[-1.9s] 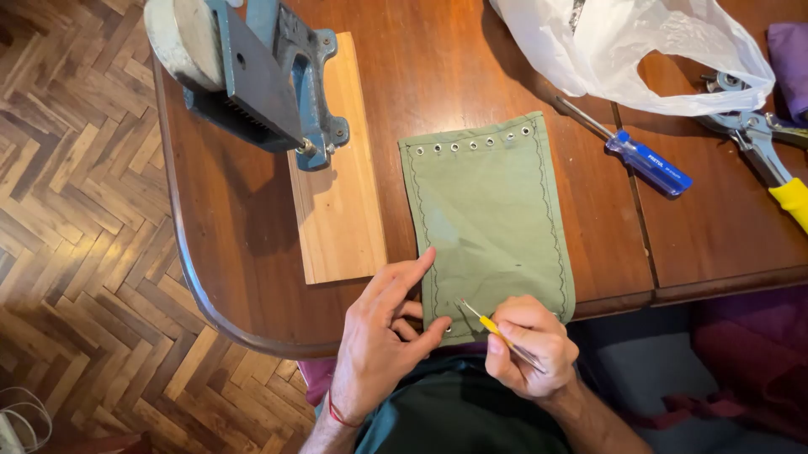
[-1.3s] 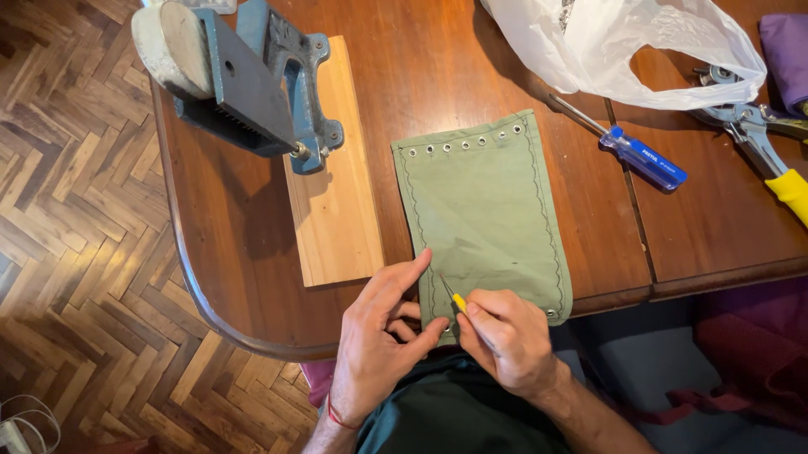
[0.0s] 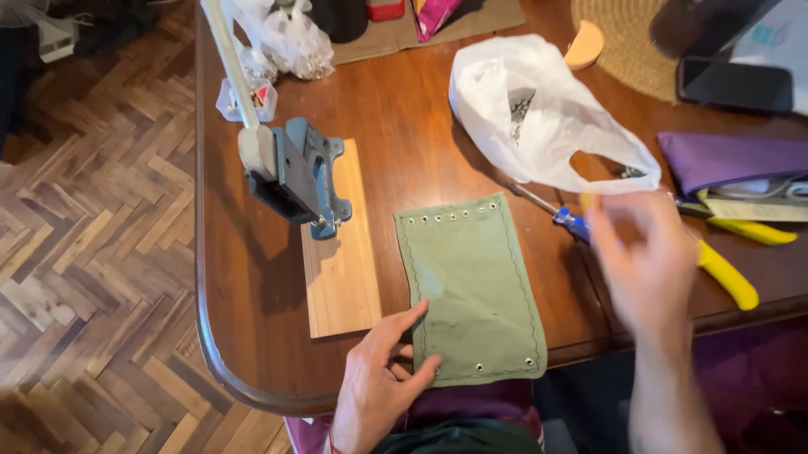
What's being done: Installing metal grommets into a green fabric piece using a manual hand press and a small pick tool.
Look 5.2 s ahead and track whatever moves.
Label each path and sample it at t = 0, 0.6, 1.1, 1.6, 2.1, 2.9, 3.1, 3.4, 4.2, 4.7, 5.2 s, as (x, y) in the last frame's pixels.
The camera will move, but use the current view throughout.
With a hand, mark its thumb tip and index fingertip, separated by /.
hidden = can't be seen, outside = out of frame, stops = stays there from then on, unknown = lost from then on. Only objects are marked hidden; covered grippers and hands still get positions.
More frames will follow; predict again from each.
green fabric piece: (470, 290) (470, 290) (470, 290) (470, 290) (466, 275) (431, 307) (422, 302) (423, 300) (420, 318) (424, 402) (408, 402)
yellow-handled pick tool: (588, 202) hidden hidden (549, 129) stops
small metal grommet: hidden hidden (530, 105) (428, 330) hidden hidden hidden hidden hidden hidden hidden
left hand: (436, 358)/(427, 301) (417, 343)/(419, 306) (418, 380)/(418, 349) (419, 367)/(423, 358) (405, 337)/(421, 339) (412, 362)/(393, 329) (405, 359)/(376, 336) (401, 351)/(363, 341) (392, 346)/(349, 361) (381, 404)/(345, 361) (372, 377)/(336, 357)
right hand: (594, 204)/(605, 206) (526, 118)/(522, 127) (530, 102)/(530, 103) (432, 338)/(431, 332) (442, 366)/(426, 332) (427, 350)/(424, 351) (420, 355)/(416, 342) (417, 349)/(414, 346) (408, 338)/(408, 336) (389, 372)/(398, 365) (378, 368)/(375, 357)

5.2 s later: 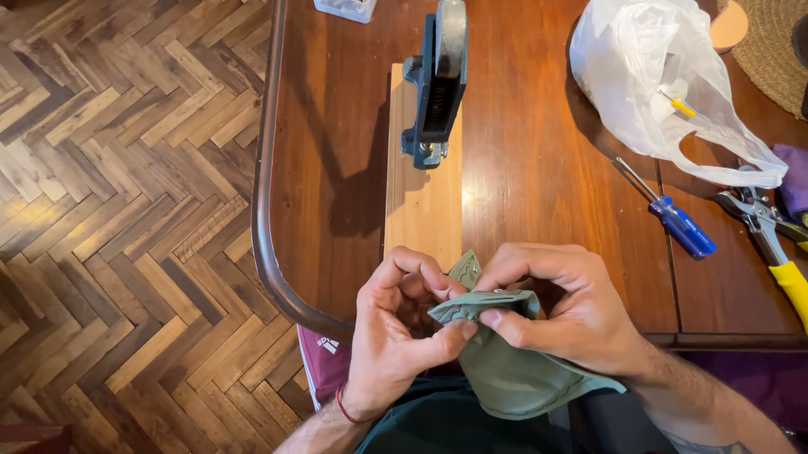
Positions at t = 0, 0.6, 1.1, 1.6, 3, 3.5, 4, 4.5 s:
green fabric piece: (508, 356) (506, 346) (504, 352) (512, 339) (495, 316) stops
yellow-handled pick tool: (683, 108) (683, 108) (683, 108) (683, 108) (755, 97) (549, 364) (542, 373) (534, 367)
left hand: (475, 323)/(437, 295) (469, 313)/(447, 281) (474, 307)/(442, 289) (469, 303)/(445, 280) (493, 312)/(485, 290) (491, 322)/(479, 303) (487, 327)/(473, 304) (485, 325)/(474, 305)
right hand: (482, 315)/(481, 303) (487, 298)/(486, 298) (483, 302)/(489, 302) (481, 293)/(485, 286) (759, 105)/(748, 87) (526, 360)/(534, 345) (517, 358)/(522, 353) (508, 351)/(512, 346)

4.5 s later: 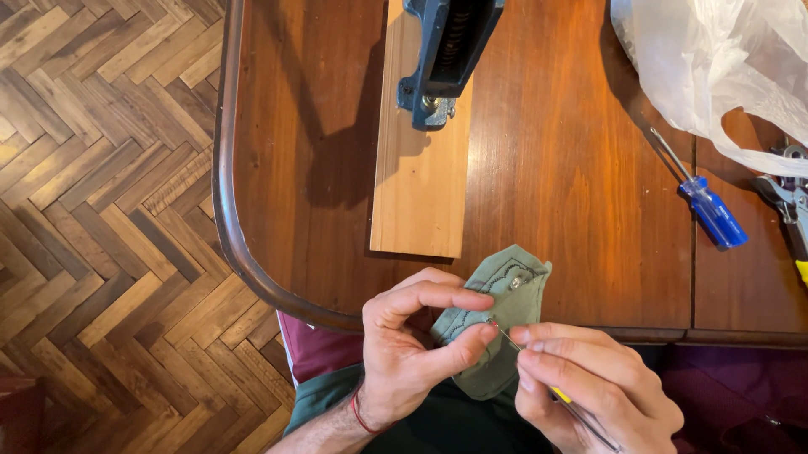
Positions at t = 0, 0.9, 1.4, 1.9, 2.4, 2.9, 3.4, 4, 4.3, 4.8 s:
green fabric piece: (500, 318) (495, 323) (495, 322) (487, 331) (482, 333) (475, 337) (440, 210) (444, 207) (449, 199) (453, 195)
yellow-handled pick tool: (559, 393) (517, 353) (654, 327) (632, 288) (603, 270) (594, 244) (560, 19) (528, 26) (556, 74) (550, 95)
small metal grommet: (491, 320) hidden hidden (484, 327) (479, 339) (474, 316) (439, 108) hidden hidden hidden
left hand: (495, 328)/(484, 304) (500, 351)/(494, 327) (497, 345)/(489, 318) (481, 334)/(478, 312) (478, 334)/(479, 323) (465, 321)/(461, 300) (432, 118)/(424, 91) (446, 107)/(420, 106) (442, 110)/(419, 100) (445, 105)/(424, 88)
right hand: (521, 362)/(527, 356) (514, 365)/(523, 346) (691, 342)/(609, 339) (497, 320)/(575, 304) (490, 339)/(556, 299) (488, 310)/(549, 275) (466, 92)/(529, 76) (456, 81)/(504, 73) (550, 82)/(580, 106) unknown

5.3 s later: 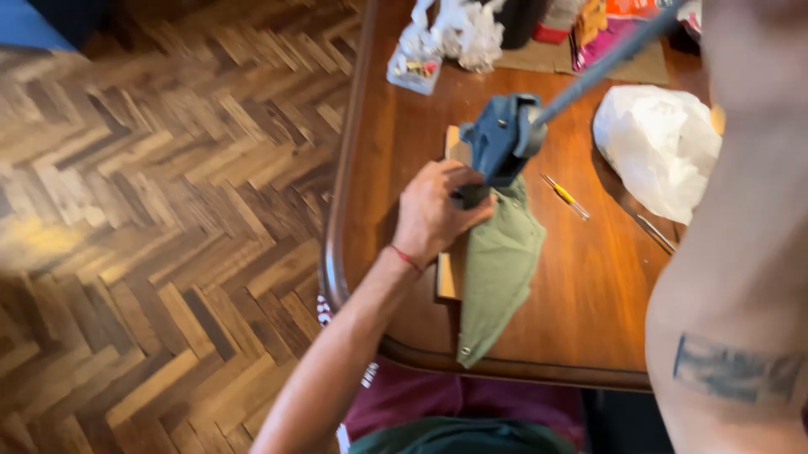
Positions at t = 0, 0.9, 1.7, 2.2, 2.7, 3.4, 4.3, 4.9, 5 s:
green fabric piece: (500, 262) (503, 263) (496, 310) (494, 321) (473, 320) (576, 375) (515, 295) stops
small metal grommet: hidden hidden hidden (447, 316) (432, 320) (506, 402) (497, 360) (493, 342) (493, 342)
left hand: (492, 201)/(479, 182) (490, 201)/(485, 185) (494, 281)/(478, 237) (454, 305)/(443, 269) (443, 334)/(424, 267) (459, 372)/(485, 358) (484, 354)/(482, 330) (490, 351)/(493, 299) (489, 352)/(492, 299)
right hand: (776, 49)/(778, 97) (702, 188)/(688, 189) (535, 236)/(514, 204) (559, 304)/(565, 247) (546, 338)/(539, 276) (714, 399)/(696, 380) (666, 147)/(660, 150) (697, 153)/(687, 140) (722, 155)/(714, 146)

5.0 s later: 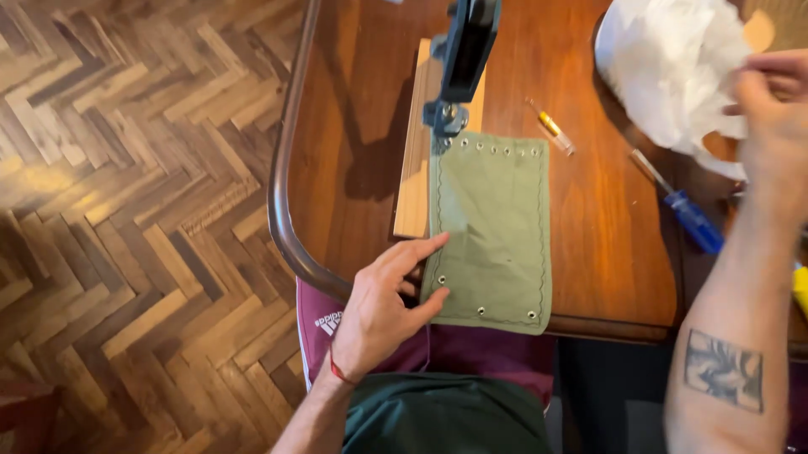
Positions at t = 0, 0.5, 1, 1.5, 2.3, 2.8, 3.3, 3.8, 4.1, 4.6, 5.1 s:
green fabric piece: (490, 233) (490, 233) (490, 233) (494, 234) (479, 242) (490, 275) (500, 298) (483, 313) (480, 314) (489, 312) (483, 323)
small metal grommet: (442, 279) (442, 279) (442, 279) (445, 275) (457, 282) (494, 292) (536, 302) (522, 303) (514, 304) hidden hidden
left hand: (444, 293)/(450, 236) (442, 280)/(443, 245) (441, 278)/(439, 242) (433, 287)/(430, 249) (435, 294)/(431, 256) (505, 304)/(502, 270) (514, 288)/(489, 289) (490, 320)/(490, 305) (476, 307)/(470, 312) (482, 312)/(480, 306) (469, 301)/(465, 296)
right hand: (744, 78)/(737, 66) (463, 282)/(469, 273) (457, 274)/(455, 268) (454, 266)/(464, 265) (431, 345)/(464, 255) (513, 304)/(502, 300) (509, 319)/(500, 305) (502, 313)/(501, 311) (490, 320)/(495, 310) (496, 314)/(506, 316) (485, 303)/(488, 301)

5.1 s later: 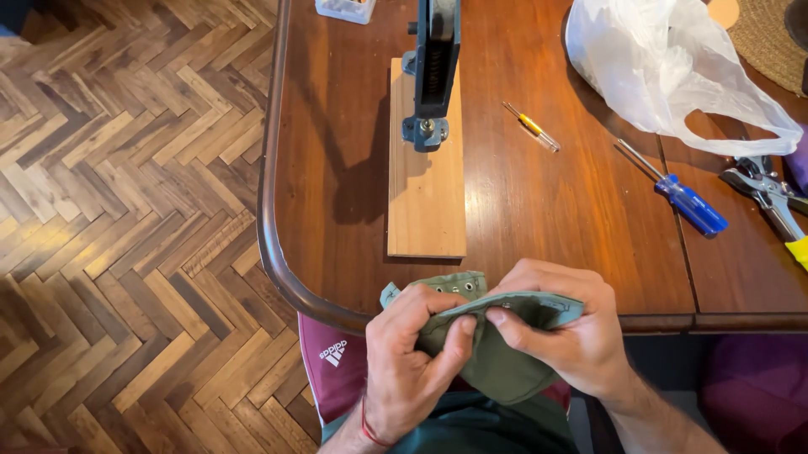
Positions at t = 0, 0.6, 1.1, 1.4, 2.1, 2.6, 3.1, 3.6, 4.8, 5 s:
green fabric piece: (490, 334) (502, 344) (491, 367) (419, 385) outside outside outside outside (382, 452) outside
yellow-handled pick tool: (530, 126) (530, 126) (530, 126) (529, 128) (464, 426) (459, 453) (461, 425) (440, 404) (433, 414) (489, 394)
small metal grommet: hidden hidden hidden hidden hidden hidden (379, 443) (369, 429) (373, 410) (392, 417)
left hand: (469, 317)/(465, 312) (464, 318)/(467, 309) (431, 344)/(434, 347) (379, 379)/(384, 372) outside outside/(355, 448) outside/(358, 449) (352, 445)/(372, 424) (355, 427)/(371, 401) (375, 430)/(388, 404)
right hand: (486, 316)/(489, 314) (483, 303)/(482, 305) (503, 231)/(479, 222) (526, 142)/(542, 134) (500, 440)/(462, 402) (483, 453)/(466, 445) (474, 408)/(452, 375) (454, 408)/(428, 381) (441, 423)/(435, 402) (479, 433)/(469, 399)

